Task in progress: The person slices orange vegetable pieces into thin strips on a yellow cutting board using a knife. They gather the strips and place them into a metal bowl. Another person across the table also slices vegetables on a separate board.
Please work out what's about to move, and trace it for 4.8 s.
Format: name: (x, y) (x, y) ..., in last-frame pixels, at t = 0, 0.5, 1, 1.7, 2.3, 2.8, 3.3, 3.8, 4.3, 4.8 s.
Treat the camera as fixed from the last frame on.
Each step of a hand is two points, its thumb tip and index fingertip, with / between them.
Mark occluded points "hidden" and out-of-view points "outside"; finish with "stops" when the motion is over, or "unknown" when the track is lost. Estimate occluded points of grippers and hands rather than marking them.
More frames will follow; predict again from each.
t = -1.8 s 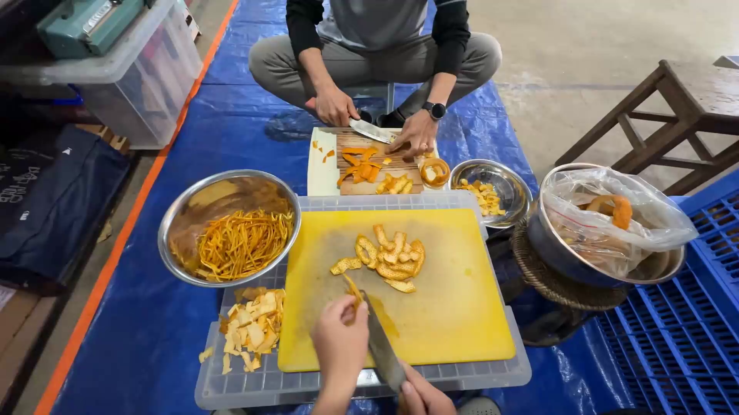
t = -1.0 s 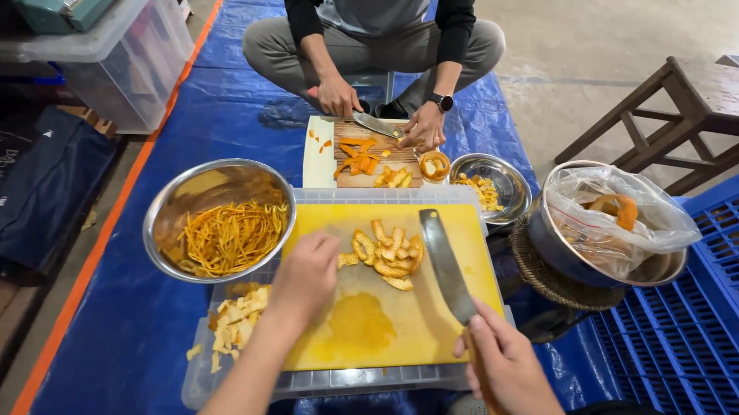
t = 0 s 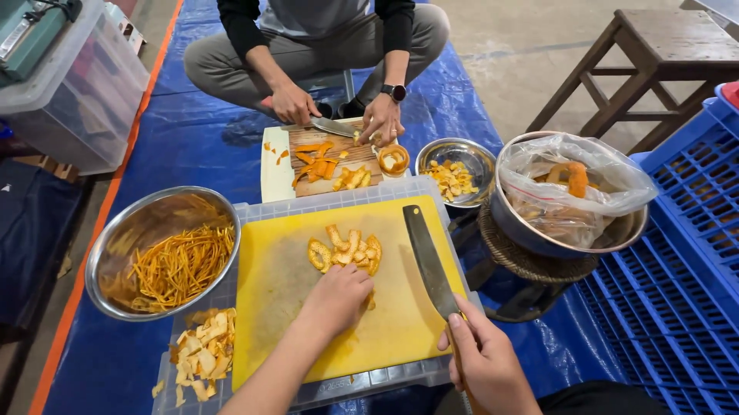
knife with wooden handle: (435, 278) (431, 278) (415, 282) (392, 295) (345, 336) (346, 344) (347, 346) (348, 348) (348, 336) (345, 336)
orange peel piece: (369, 300) (345, 298) (312, 328) (319, 327) (319, 331) (319, 335) stops
left hand: (357, 297)/(361, 297) (336, 309)/(350, 300) (303, 317)/(301, 307) (316, 348)/(320, 326) (323, 345)/(325, 338) (327, 347)/(327, 342) (328, 348)/(330, 340) (325, 345)/(324, 351) (323, 344)/(324, 344) (322, 341)/(323, 340)
right hand: (454, 320)/(447, 292) (451, 319)/(445, 292) (434, 322)/(430, 296) (416, 340)/(405, 312) (370, 383)/(366, 353) (376, 396)/(369, 360) (378, 403)/(372, 364) (381, 405)/(372, 369) (369, 370)/(359, 348) (373, 386)/(366, 353)

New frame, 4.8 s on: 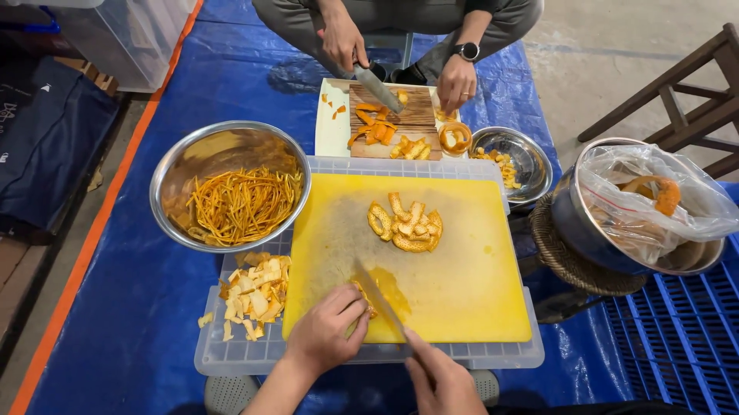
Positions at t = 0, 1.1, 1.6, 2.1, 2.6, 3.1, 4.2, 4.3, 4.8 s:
knife with wooden handle: (386, 309) (408, 314) (399, 330) (325, 319) (391, 295) (377, 321) (374, 325) (373, 324) (376, 313)
pale pith trimming: hidden (369, 277) (369, 275) (279, 279) hidden hidden hidden hidden hidden
left hand: (369, 311)/(368, 310) (369, 273)/(363, 291) (369, 279)/(377, 273) (287, 267)/(289, 259) (335, 305)/(339, 299) (358, 321)/(356, 315) stops
right hand: (409, 363)/(404, 330) (431, 352)/(417, 343) (421, 368)/(408, 352) (347, 355)/(327, 352) (408, 345)/(406, 317) (400, 376)/(397, 345) (408, 388)/(398, 355) (407, 386)/(396, 355) (397, 352)/(387, 330)

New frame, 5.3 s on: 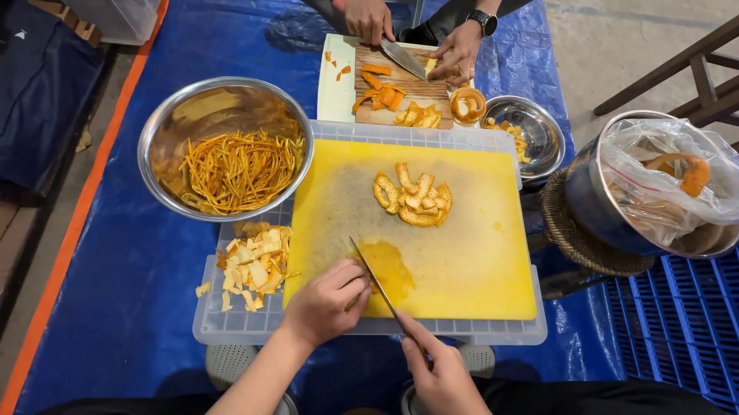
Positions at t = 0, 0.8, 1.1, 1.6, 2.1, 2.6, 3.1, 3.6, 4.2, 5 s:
right hand: (406, 341)/(396, 312) (410, 319)/(400, 297) (404, 336)/(398, 310) (404, 331)/(397, 304) (412, 349)/(403, 316) (408, 319)/(402, 294) (404, 334)/(399, 304) (400, 322)/(396, 296) (405, 337)/(399, 308) (399, 341)/(396, 312)

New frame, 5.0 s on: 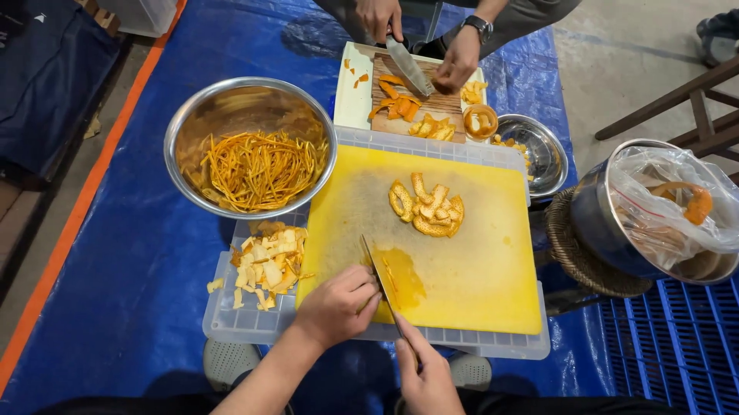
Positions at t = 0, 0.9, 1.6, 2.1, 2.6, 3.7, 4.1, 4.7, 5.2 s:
knife with wooden handle: (383, 290) (391, 290) (393, 305) (380, 281) (398, 288) (386, 308) (380, 285) (390, 287) (385, 290)
right hand: (399, 344)/(396, 315) (408, 339)/(403, 313) (409, 359)/(402, 329) (392, 331)/(388, 307) (415, 331)/(411, 306) (398, 365)/(393, 336) (391, 337)/(389, 315) (404, 334)/(403, 306) (397, 340)/(395, 313)

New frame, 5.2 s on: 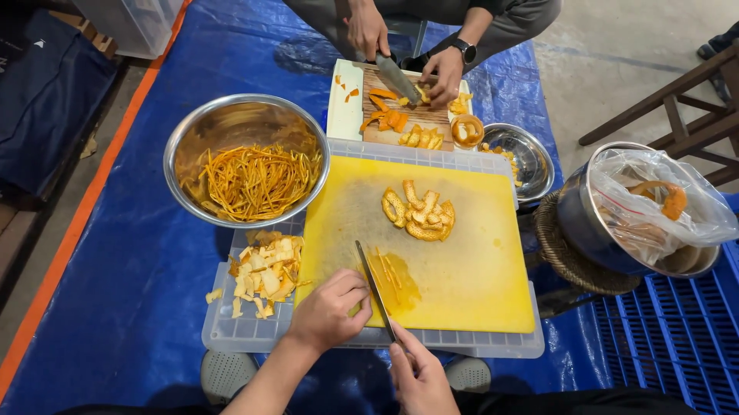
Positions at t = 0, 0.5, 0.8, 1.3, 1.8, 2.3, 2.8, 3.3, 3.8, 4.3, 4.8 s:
knife with wooden handle: (379, 297) (373, 289) (380, 301) (378, 294) (376, 299) (368, 285) (374, 273) (371, 279) (371, 305) (372, 303) (418, 291)
left hand: (367, 292)/(369, 294) (367, 292)/(367, 297) (366, 293)/(368, 296) (366, 293)/(368, 296) (366, 294)/(363, 301) (366, 295)/(359, 307) (362, 294)/(359, 300) (379, 287)/(378, 278) (376, 253)/(372, 258) (379, 270)/(360, 263) (379, 275)/(353, 245)
right hand: (393, 347)/(390, 320) (383, 335)/(378, 310) (394, 345)/(391, 322) (392, 339)/(388, 313) (388, 348)/(385, 323) (378, 330)/(377, 305) (391, 322)/(387, 297) (390, 334)/(395, 306) (378, 347)/(380, 313) (381, 350)/(382, 312) (439, 330)/(432, 307)

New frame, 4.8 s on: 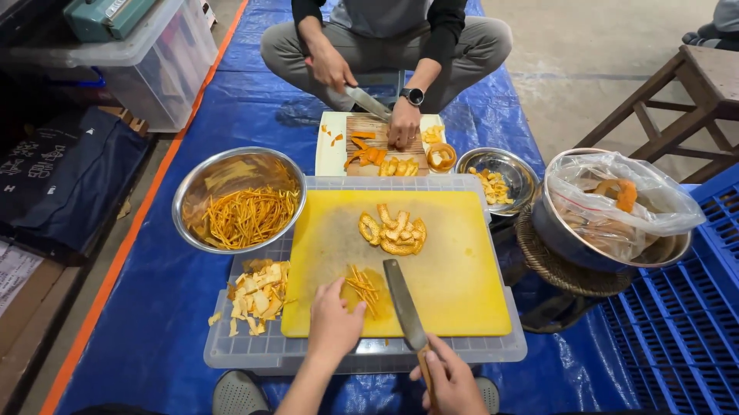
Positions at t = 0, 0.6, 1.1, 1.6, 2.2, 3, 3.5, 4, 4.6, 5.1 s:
knife with wooden handle: (408, 316) (362, 309) (370, 264) (474, 254) (473, 238) (474, 236) (479, 236) (482, 236) (482, 242) (477, 249)
bunch of thin orange strips: (361, 287) (336, 260) (235, 217) hidden hidden hidden hidden hidden hidden hidden
orange peel slices: hidden hidden hidden hidden hidden (365, 219) (395, 226) (395, 230) (334, 260) (338, 299)
left hand: (365, 301)/(342, 276) (353, 262)/(342, 253) (258, 237)/(263, 241) (270, 304)/(276, 290) (393, 243)/(384, 229) (351, 219)/(360, 212) (389, 231)/(392, 229) (383, 236)/(388, 231) (314, 259)/(326, 259) (335, 318)/(337, 309)
right hand: (429, 353)/(424, 331) (379, 341)/(370, 316) (395, 303)/(386, 277) (495, 300)/(490, 273) (490, 290)/(489, 263) (491, 293)/(489, 263) (493, 292)/(494, 264) (496, 293)/(497, 264) (495, 300)/(495, 270) (490, 305)/(494, 274)

